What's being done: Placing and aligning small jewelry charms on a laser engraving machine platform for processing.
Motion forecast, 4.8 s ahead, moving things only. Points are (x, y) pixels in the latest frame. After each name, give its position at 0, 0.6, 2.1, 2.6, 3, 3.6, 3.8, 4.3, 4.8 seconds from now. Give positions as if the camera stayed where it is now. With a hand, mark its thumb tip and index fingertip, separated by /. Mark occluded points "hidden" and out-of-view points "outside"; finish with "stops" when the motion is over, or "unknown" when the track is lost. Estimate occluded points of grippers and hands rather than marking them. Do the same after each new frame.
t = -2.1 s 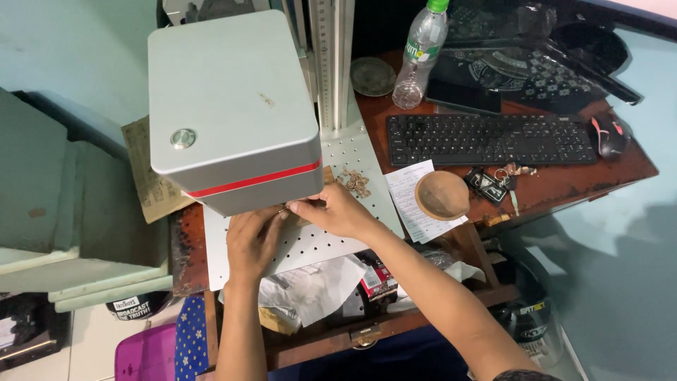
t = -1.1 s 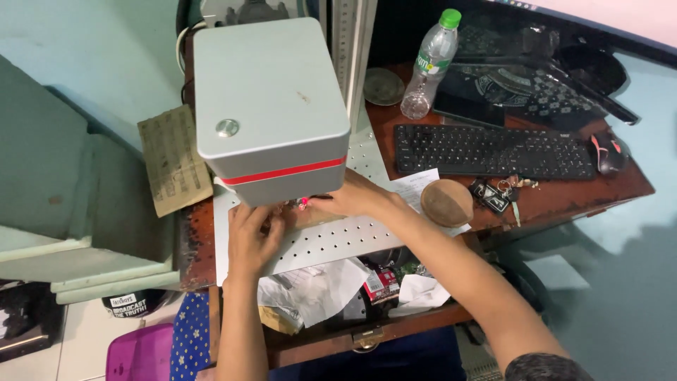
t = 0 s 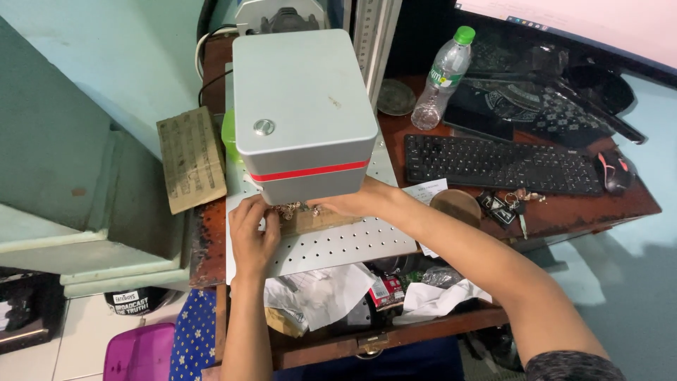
left hand: (268, 208)/(275, 205) (265, 209)/(274, 203) (297, 216)/(266, 184) (306, 251)/(273, 192) (309, 247)/(277, 197) (305, 244)/(274, 196) stops
right hand: (311, 204)/(305, 202) (313, 198)/(314, 193) (317, 203)/(313, 181) (342, 241)/(340, 176) (341, 233)/(342, 177) stops

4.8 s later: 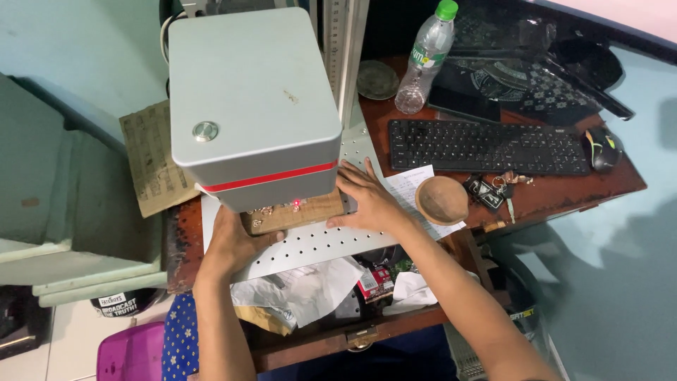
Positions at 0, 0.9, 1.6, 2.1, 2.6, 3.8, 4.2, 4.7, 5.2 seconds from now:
wooden block: (295, 214) (290, 222) (293, 227) (260, 242) (265, 229) stops
small metal charm: (296, 205) (296, 205) hidden hidden hidden (279, 215) (289, 208) (291, 203) (295, 206)
left hand: (286, 246)/(247, 191) (285, 247)/(247, 190) (282, 245)/(252, 196) (285, 244)/(256, 187) (283, 239)/(261, 190) (281, 217)/(280, 217) (248, 203)/(256, 204) (227, 197)/(233, 187) (223, 197)/(230, 186)
right hand: (326, 229)/(324, 171) (327, 229)/(325, 169) (314, 202)/(320, 198) (289, 220)/(281, 215) (270, 220)/(271, 216) (294, 216)/(292, 217) (296, 207)/(295, 206) (297, 200)/(302, 192) (301, 203)/(300, 183)

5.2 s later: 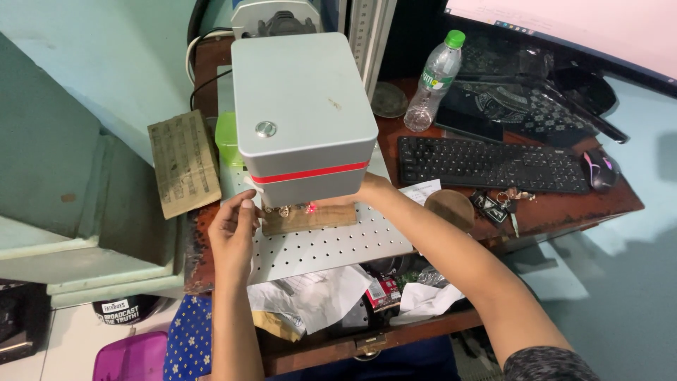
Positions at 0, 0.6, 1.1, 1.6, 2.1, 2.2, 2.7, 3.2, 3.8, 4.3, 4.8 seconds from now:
wooden block: (308, 218) (308, 218) (308, 218) (324, 221) (328, 219) (328, 218) (326, 221) stops
left hand: (247, 203)/(254, 192) (244, 200)/(250, 192) (244, 200)/(246, 191) (300, 250)/(265, 198) (298, 253)/(263, 199) (298, 253)/(262, 199) (299, 257)/(263, 200) (298, 259)/(263, 205) (299, 260)/(260, 208) (301, 259)/(262, 206) (299, 260)/(259, 202)
right hand: (318, 212)/(316, 193) (346, 219)/(341, 187) (325, 222)/(325, 170) (345, 240)/(351, 182) (347, 238)/(352, 191) (344, 238)/(349, 190) (348, 239)/(351, 190) (352, 239)/(352, 192) (354, 239)/(351, 190) (351, 237)/(350, 189) (349, 237)/(347, 186)

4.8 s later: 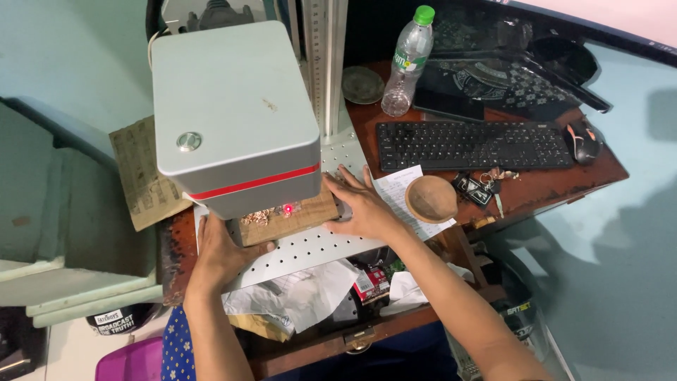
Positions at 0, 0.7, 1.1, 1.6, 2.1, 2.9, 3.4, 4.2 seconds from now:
small metal charm: (288, 211) (288, 211) (288, 211) (288, 211) (288, 211) (286, 211) (301, 240) (364, 356)
left hand: (275, 256)/(228, 200) (275, 255)/(232, 212) (276, 257)/(234, 217) (275, 260)/(230, 215) (275, 258)/(229, 209) (282, 250)/(224, 192) (283, 244)/(285, 237) (359, 354)/(356, 354)
right hand: (326, 228)/(320, 176) (329, 229)/(323, 178) (331, 229)/(327, 181) (331, 228)/(326, 180) (326, 230)/(322, 175) (288, 212)/(283, 202) (283, 238)/(280, 234) (362, 349)/(352, 344)

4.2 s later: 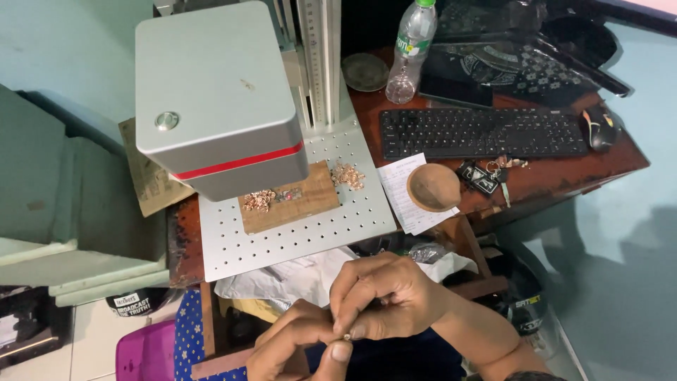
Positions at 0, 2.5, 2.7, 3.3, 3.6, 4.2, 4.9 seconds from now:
wooden desk drawer: (347, 300) (358, 290) (357, 294) (351, 294) (351, 288) (351, 285) (351, 282)
right hand: (350, 331)/(341, 326) (369, 339)/(365, 329) (366, 343)/(367, 333) (355, 357)/(364, 333) (357, 354)/(364, 330) (357, 352)/(365, 327) (356, 350)/(369, 325)

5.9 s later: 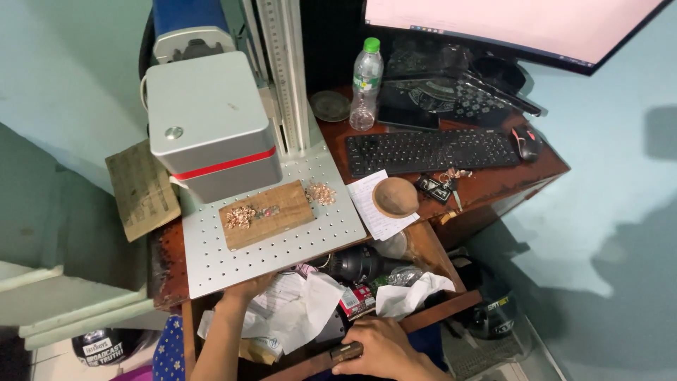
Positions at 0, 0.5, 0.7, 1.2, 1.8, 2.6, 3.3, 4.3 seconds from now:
left hand: (284, 288)/(270, 284) (279, 287)/(266, 283) (273, 293)/(260, 289) (283, 261)/(269, 260) (284, 272)/(272, 270) (293, 276)/(268, 270) (294, 284)/(293, 275) (265, 226)/(262, 213)
right hand: (337, 368)/(345, 344) (334, 367)/(344, 343) (334, 368)/(343, 345) (335, 368)/(344, 344) outside/(348, 358) (359, 359)/(346, 363) (230, 232)/(244, 228) (267, 219)/(266, 217)

